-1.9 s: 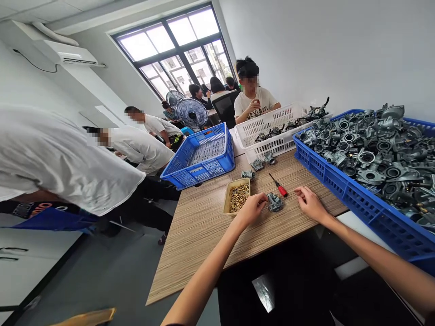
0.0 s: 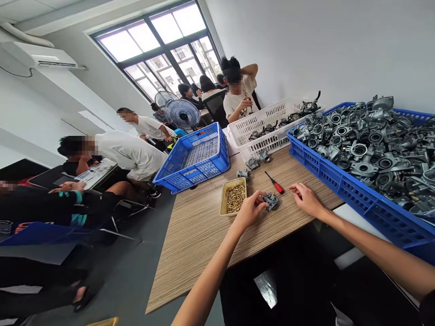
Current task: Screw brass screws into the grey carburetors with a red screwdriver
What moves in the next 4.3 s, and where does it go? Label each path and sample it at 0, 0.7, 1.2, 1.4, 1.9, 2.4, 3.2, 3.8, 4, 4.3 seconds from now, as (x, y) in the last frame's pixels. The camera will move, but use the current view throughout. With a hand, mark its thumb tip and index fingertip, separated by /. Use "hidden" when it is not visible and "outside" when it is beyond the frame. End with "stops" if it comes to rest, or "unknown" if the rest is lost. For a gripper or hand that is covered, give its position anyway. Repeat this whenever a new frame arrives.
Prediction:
red-handled screwdriver: (276, 185) (276, 185) (275, 185) (278, 179) (277, 181) (274, 188) (273, 189) (272, 193) stops
left hand: (269, 202)/(267, 197) (268, 203)/(262, 204) (268, 206)/(266, 207) stops
right hand: (296, 194)/(290, 190) (290, 194)/(286, 183) (279, 187)/(280, 187) (283, 176)/(283, 177) (284, 174)/(279, 176) (281, 185)/(274, 188) (281, 185)/(274, 189) (275, 191)/(272, 193) (281, 190)/(272, 195) (275, 192)/(274, 194)

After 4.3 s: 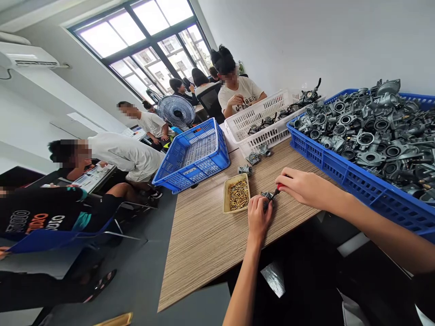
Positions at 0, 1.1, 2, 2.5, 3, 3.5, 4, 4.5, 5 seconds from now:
right hand: (281, 187)/(279, 189) (281, 195)/(283, 191) stops

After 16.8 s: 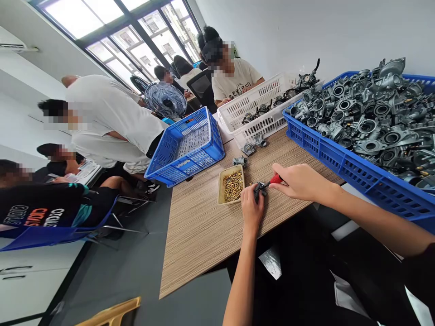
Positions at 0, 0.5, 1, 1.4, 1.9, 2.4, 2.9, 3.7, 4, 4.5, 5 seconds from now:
red-handled screwdriver: (274, 180) (279, 162) (274, 174) (271, 177) (272, 180) (272, 183) (273, 181) (270, 184) stops
right hand: (272, 183)/(277, 176) (279, 164)/(284, 162) (273, 175)/(279, 172) (271, 178)/(278, 176) (272, 183)/(273, 175) (273, 186)/(274, 182) (274, 184)/(279, 179) (273, 187)/(273, 183) stops

